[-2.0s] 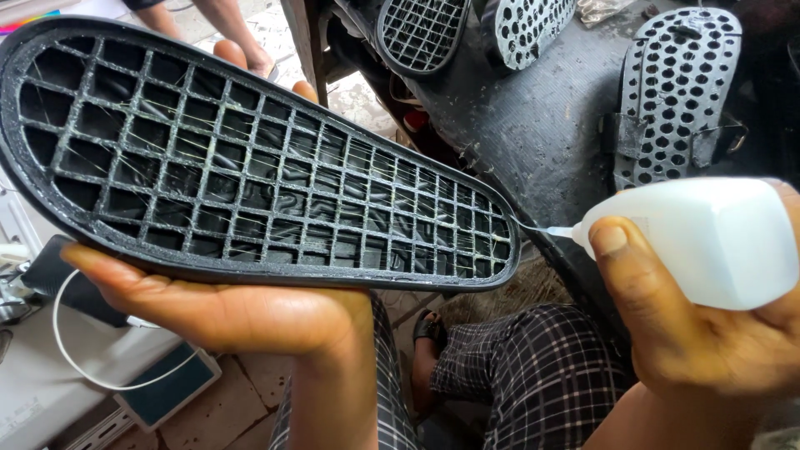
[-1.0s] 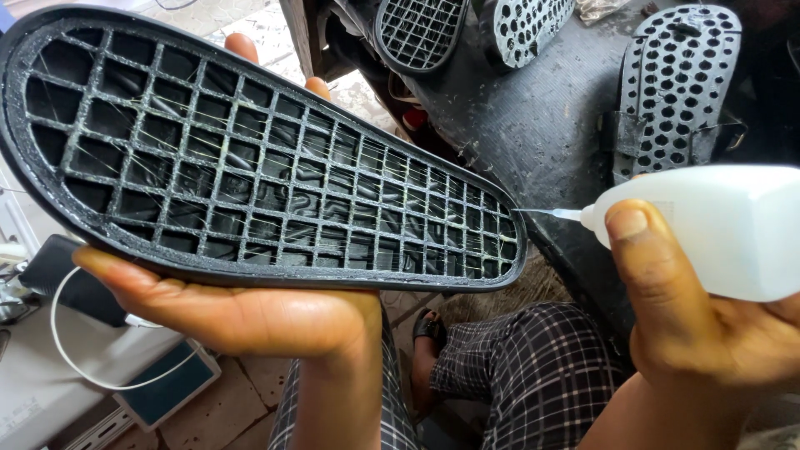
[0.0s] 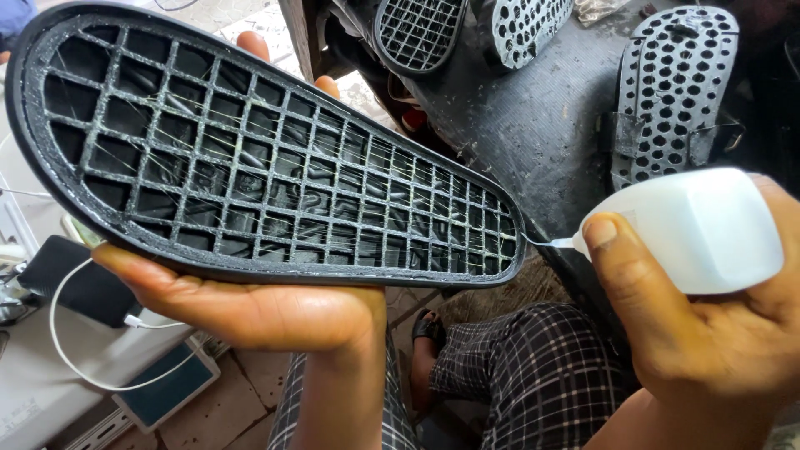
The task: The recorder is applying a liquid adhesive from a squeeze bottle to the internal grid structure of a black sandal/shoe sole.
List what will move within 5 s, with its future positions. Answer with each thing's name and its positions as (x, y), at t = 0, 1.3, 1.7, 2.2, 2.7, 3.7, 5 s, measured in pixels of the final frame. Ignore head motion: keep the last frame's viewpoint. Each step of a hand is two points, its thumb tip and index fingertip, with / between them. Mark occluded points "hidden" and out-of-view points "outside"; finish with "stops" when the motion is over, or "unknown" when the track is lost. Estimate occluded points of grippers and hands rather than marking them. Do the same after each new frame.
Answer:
black grid-patterned sandal sole: (268, 167) (276, 154) (296, 148) (283, 157) (287, 156) (284, 159) (289, 153)
white glue squeeze bottle: (681, 234) (735, 220) (742, 145) (730, 136) (737, 142) (724, 151) (728, 163)
left hand: (104, 247)/(136, 94) (121, 230)/(169, 90) (127, 200)/(167, 56) (104, 218)/(129, 75) (97, 223)/(122, 65) (99, 222)/(121, 72) (112, 205)/(144, 52)
right hand: (616, 221)/(640, 226) (691, 225)/(692, 232) (745, 148)/(692, 169) (747, 137)/(670, 165) (748, 147)/(677, 166) (729, 166)/(673, 185) (724, 190)/(701, 215)

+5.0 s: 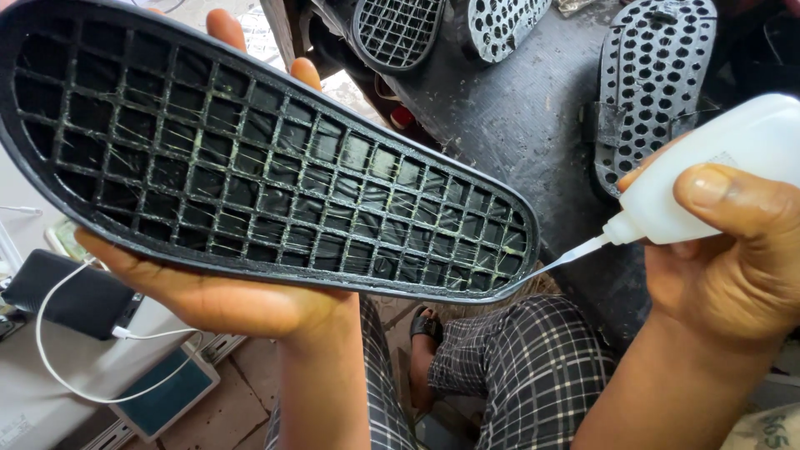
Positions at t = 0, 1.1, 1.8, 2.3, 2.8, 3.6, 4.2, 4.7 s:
black grid-patterned sandal sole: (270, 172) (286, 170) (295, 166) (323, 159) (491, 233) (537, 245) (547, 245) (543, 239)
white glue squeeze bottle: (715, 171) (705, 174) (699, 163) (770, 157) outside (791, 211) outside (782, 215)
left hand: (85, 238)/(111, 78) (108, 199)/(154, 51) (115, 192)/(166, 50) (149, 163)/(200, 34) (391, 115)/(516, 105) (452, 133)/(583, 170) (462, 136)/(579, 186) (453, 134)/(587, 175)
right hand: (711, 198)/(689, 223) (686, 197)/(671, 219) (665, 176)/(656, 192) (771, 172)/(735, 193) outside/(744, 174) (736, 227)/(696, 182) (738, 211)/(733, 175) (723, 212)/(715, 173)

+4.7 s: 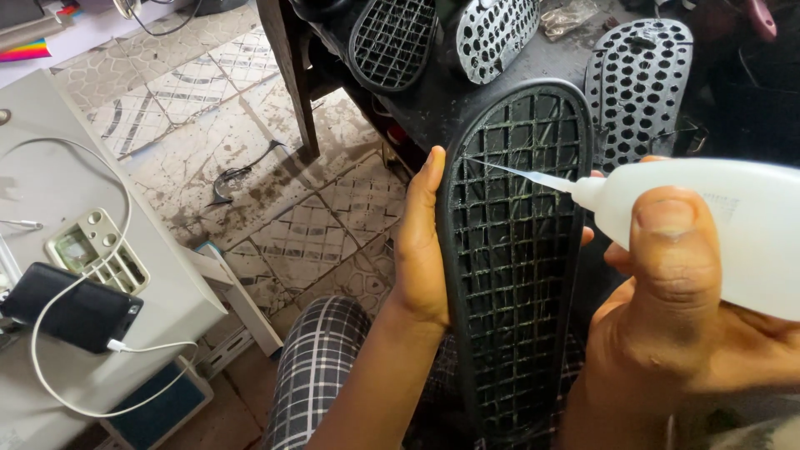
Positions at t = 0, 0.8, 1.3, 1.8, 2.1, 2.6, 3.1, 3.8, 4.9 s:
black grid-patterned sandal sole: (515, 251) (513, 250) (515, 250) (511, 246) (509, 241) (503, 236) (494, 232) (489, 230) (476, 222)
white glue squeeze bottle: (710, 225) (705, 229) (701, 233) (692, 239) (690, 238) (680, 238) (671, 242) (656, 235) (640, 244)
left hand: (430, 154)/(551, 191) (430, 151)/(504, 180) (432, 153)/(506, 169) (428, 151)/(499, 160) (429, 142)/(536, 155) (422, 141)/(530, 147) (413, 144)/(518, 141) (405, 138)/(511, 138) (385, 136)/(495, 118)
right hand: (658, 223)/(657, 188) (655, 225)/(654, 193) (655, 221)/(653, 194) (639, 234)/(641, 204) (638, 224)/(638, 211) (627, 224)/(627, 207) (619, 229)/(624, 214) (606, 230)/(611, 210) (591, 239)/(603, 209)

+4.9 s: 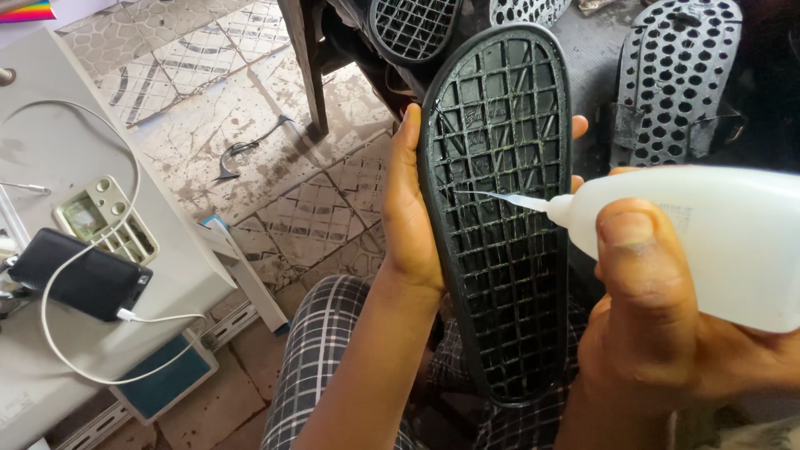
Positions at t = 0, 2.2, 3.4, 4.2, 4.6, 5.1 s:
black grid-patterned sandal sole: (499, 209) (488, 202) (472, 199) (473, 200) (504, 207) (538, 220)
white glue squeeze bottle: (690, 239) (673, 245) (647, 246) (648, 240) (745, 193) (760, 193)
left hand: (406, 113)/(526, 97) (387, 102)/(497, 96) (368, 103)/(472, 90) (368, 103)/(477, 87) (419, 113)/(523, 128) (459, 123)/(574, 144)
right hand: (635, 231)/(647, 199) (608, 375)/(622, 340) (586, 231)/(595, 221) (591, 228)/(605, 218) (712, 215)/(696, 182) (738, 208)/(709, 167)

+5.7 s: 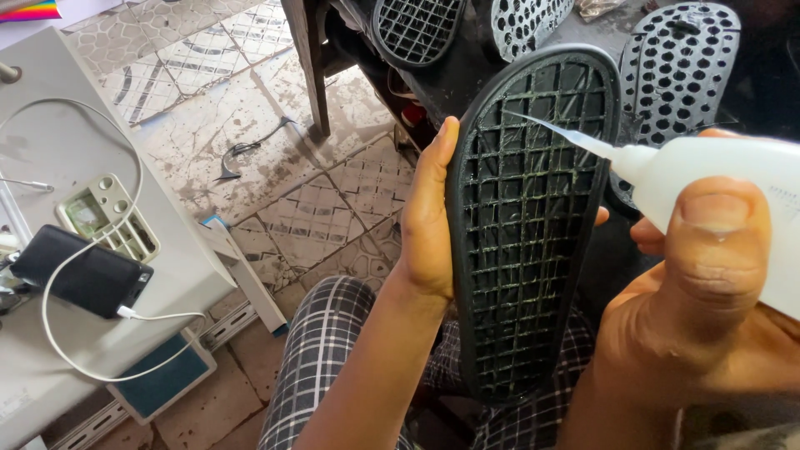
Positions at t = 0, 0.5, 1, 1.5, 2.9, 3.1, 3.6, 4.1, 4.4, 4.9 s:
black grid-patterned sandal sole: (525, 219) (524, 217) (522, 215) (522, 213) (505, 203) (502, 201) (494, 198) (491, 198) (491, 197) (483, 195)
white glue squeeze bottle: (728, 206) (725, 204) (720, 208) (720, 206) (698, 223) (697, 225) (687, 228) (680, 224) (675, 222) (668, 228)
left hand: (446, 122)/(547, 164) (445, 129)/(545, 162) (441, 127)/(541, 158) (438, 125)/(538, 160) (417, 128)/(477, 144) (413, 108)/(534, 100) (405, 106)/(521, 107) (402, 106)/(519, 93) (401, 105)/(521, 93) (390, 102)/(502, 98)
right hand: (690, 227)/(692, 179) (688, 220)/(701, 170) (684, 216)/(695, 169) (685, 199)/(703, 155) (655, 215)/(646, 189) (653, 212)/(647, 192) (637, 224)/(646, 192) (634, 215)/(637, 190) (626, 220)/(637, 187) (622, 222)/(623, 194)

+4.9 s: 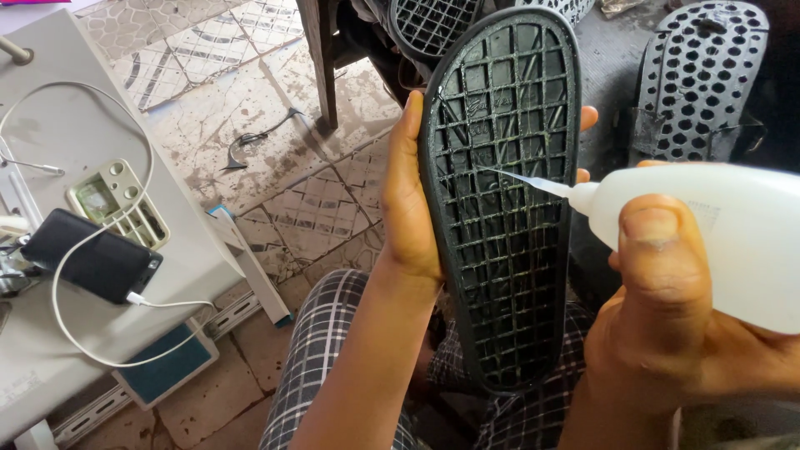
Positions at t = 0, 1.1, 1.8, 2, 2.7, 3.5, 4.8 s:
black grid-patterned sandal sole: (502, 194) (500, 190) (493, 188) (493, 188) (484, 187) (566, 223) (700, 261)
white glue squeeze bottle: (700, 235) (701, 239) (695, 241) (694, 240) (687, 245) outside outside
left hand: (412, 95)/(527, 96) (409, 95)/(527, 93) (395, 90)/(517, 85) (396, 94)/(514, 96) (384, 90)/(495, 81) (489, 133)/(587, 134) (669, 153)/(775, 197)
right hand: (652, 227)/(652, 198) (644, 219)/(651, 197) (644, 227)/(659, 216) (641, 232)/(662, 206) (631, 235)/(655, 209) outside outside

